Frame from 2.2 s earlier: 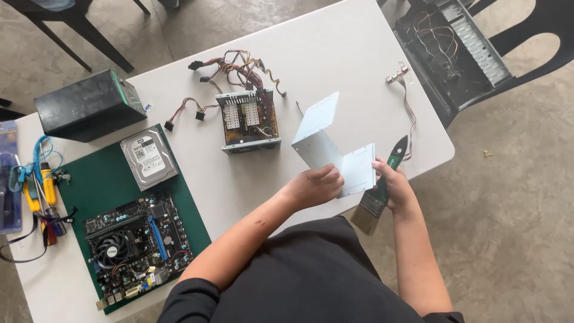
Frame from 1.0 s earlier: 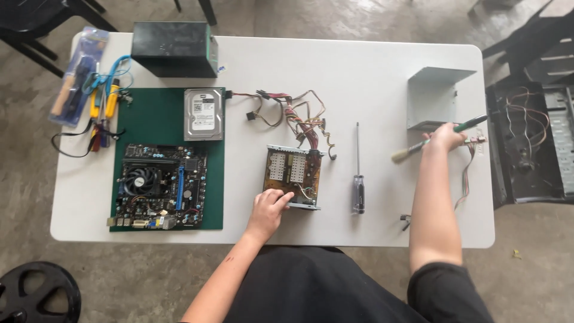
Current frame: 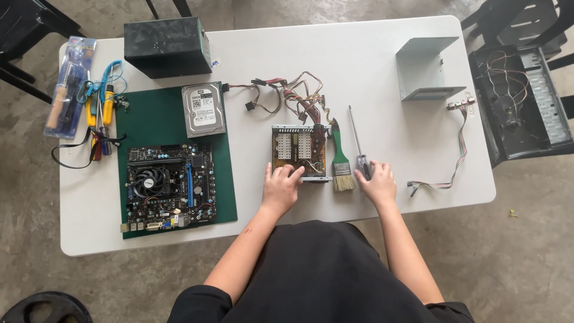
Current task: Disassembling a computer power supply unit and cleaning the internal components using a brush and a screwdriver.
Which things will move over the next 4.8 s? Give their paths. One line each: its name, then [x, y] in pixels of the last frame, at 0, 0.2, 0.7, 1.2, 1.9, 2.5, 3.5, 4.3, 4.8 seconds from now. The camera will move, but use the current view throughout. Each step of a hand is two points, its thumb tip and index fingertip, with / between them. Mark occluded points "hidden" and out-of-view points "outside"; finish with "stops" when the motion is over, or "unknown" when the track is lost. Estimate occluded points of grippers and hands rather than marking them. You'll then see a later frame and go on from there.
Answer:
long screwdriver with dark handle: [361, 153] [360, 155] [367, 203] [366, 229] [361, 215] [354, 208] [350, 200] stops
open power supply unit with wires: [300, 153] [301, 152] [303, 146] [304, 146] [305, 137] [302, 132] [296, 126] stops
left hand: [302, 180]/[304, 169] [303, 180]/[304, 169] [311, 176]/[324, 167] [328, 177]/[332, 168] [331, 166]/[333, 158] [329, 161]/[332, 153] [325, 153]/[327, 143] stops
right hand: [355, 171]/[372, 164] [360, 175]/[370, 167] [370, 230]/[377, 210] [372, 254]/[376, 235] [365, 239]/[369, 222] [364, 232]/[360, 214] [353, 229]/[361, 219] [358, 225]/[360, 211] [357, 225]/[358, 210]

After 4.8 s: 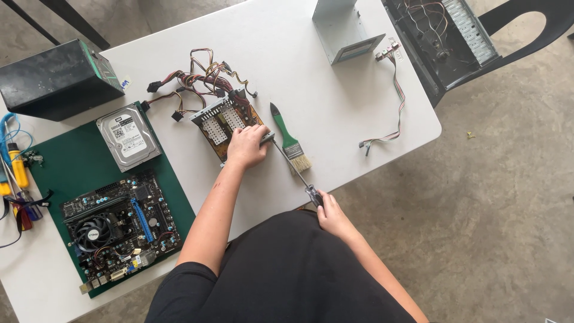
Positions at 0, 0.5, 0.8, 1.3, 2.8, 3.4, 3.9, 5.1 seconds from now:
long screwdriver with dark handle: [306, 184] [303, 184] [305, 184] [306, 184] [296, 188] [309, 187] [336, 184] [331, 160]
left hand: [268, 144]/[268, 136] [268, 145]/[268, 135] [268, 144]/[267, 136] [271, 150]/[269, 135] [276, 150]/[280, 145] [275, 142]/[274, 140] stops
right hand: [320, 206]/[318, 191] [317, 208]/[316, 192] [309, 210]/[319, 197] [311, 209]/[321, 200] [307, 206]/[311, 187] [315, 210]/[317, 196] [340, 208]/[342, 195] [340, 180]/[339, 168]

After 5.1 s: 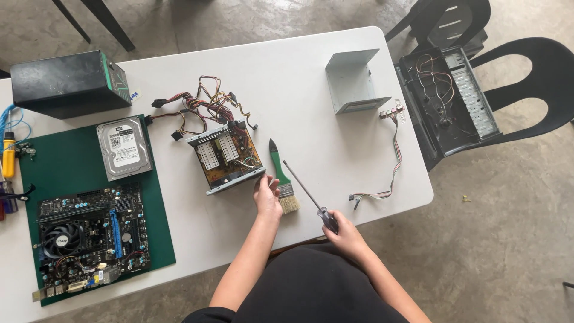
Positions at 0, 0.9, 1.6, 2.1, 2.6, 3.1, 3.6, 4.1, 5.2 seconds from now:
long screwdriver with dark handle: [317, 206] [309, 204] [308, 205] [306, 201] [275, 199] [265, 216] [256, 228] [269, 235] [270, 232]
left hand: [266, 173]/[266, 175] [267, 173]/[268, 174] [268, 174]/[269, 174] [264, 181]/[266, 188] [107, 188]/[113, 190] [15, 161]/[11, 154] [159, 177]/[161, 160] [244, 186]/[248, 165] [243, 182]/[243, 175]
right hand: [323, 228]/[325, 216] [316, 226]/[317, 213] [314, 226]/[314, 213] [311, 223]/[313, 210] [278, 222]/[281, 211] [261, 239]/[266, 232] [255, 250]/[265, 236] [267, 257]/[275, 244] [267, 255]/[275, 242]

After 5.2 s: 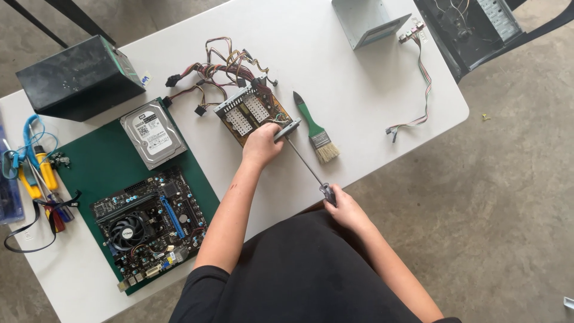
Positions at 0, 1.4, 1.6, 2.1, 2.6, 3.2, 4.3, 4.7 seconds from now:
long screwdriver with dark handle: [320, 183] [320, 183] [322, 180] [325, 174] [330, 170] stops
right hand: [325, 205]/[327, 192] [330, 205]/[328, 184] [330, 204]/[331, 181] [340, 195]/[340, 186] [348, 191]/[345, 175] [350, 188]/[344, 167] [351, 185]/[347, 170] [343, 186]/[342, 170]

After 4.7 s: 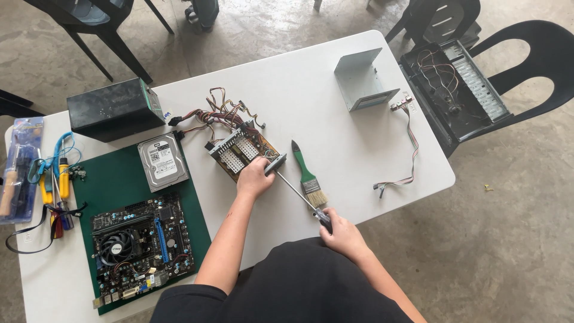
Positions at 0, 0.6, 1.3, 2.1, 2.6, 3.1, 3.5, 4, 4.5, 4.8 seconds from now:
left hand: [273, 175]/[270, 168] [272, 174]/[267, 157] [277, 172]/[272, 172] [279, 170]/[271, 169] [277, 169]/[271, 168] [276, 167]/[272, 169] stops
right hand: [321, 228]/[323, 213] [326, 225]/[325, 213] [329, 230]/[329, 210] [324, 231]/[328, 212] [325, 230]/[329, 215] [331, 232]/[335, 217] [336, 238]/[340, 222] stops

